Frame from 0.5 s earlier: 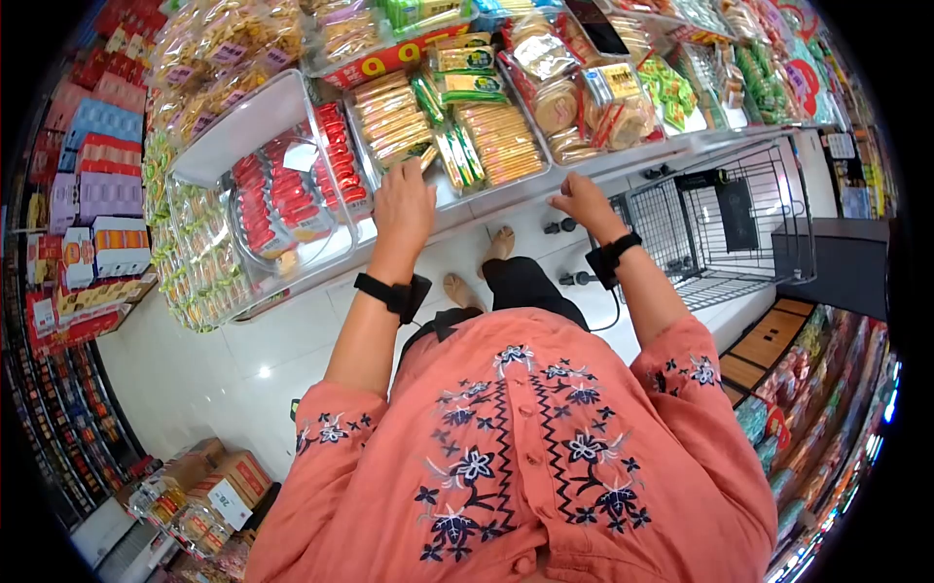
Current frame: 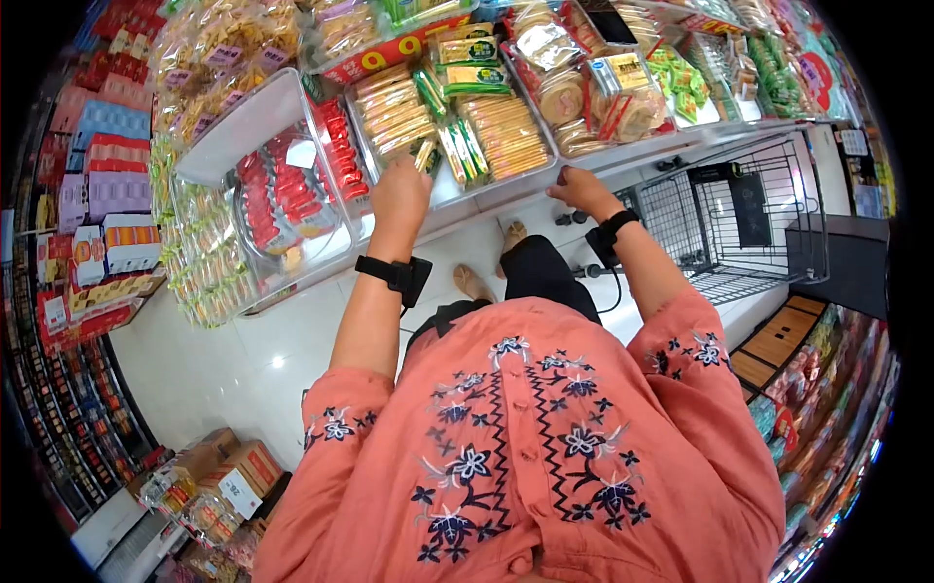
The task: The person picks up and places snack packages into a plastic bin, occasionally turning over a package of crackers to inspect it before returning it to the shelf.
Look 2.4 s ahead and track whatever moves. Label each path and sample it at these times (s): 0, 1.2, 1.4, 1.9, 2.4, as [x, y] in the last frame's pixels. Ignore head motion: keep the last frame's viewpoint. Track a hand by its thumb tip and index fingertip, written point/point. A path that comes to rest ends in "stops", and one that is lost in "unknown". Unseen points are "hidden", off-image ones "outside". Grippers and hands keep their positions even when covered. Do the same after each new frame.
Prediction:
yellow cracker packet: [422, 153] [421, 141] [422, 142] [420, 139] [415, 132]
left hand: [421, 174]/[410, 169] [421, 155]/[408, 113] [423, 156]/[408, 110] [424, 165]/[405, 120] [421, 155]/[397, 119]
right hand: [547, 192]/[563, 187] [552, 171]/[553, 172] [555, 172]/[557, 173] [539, 162]/[540, 165] [520, 164]/[523, 167]

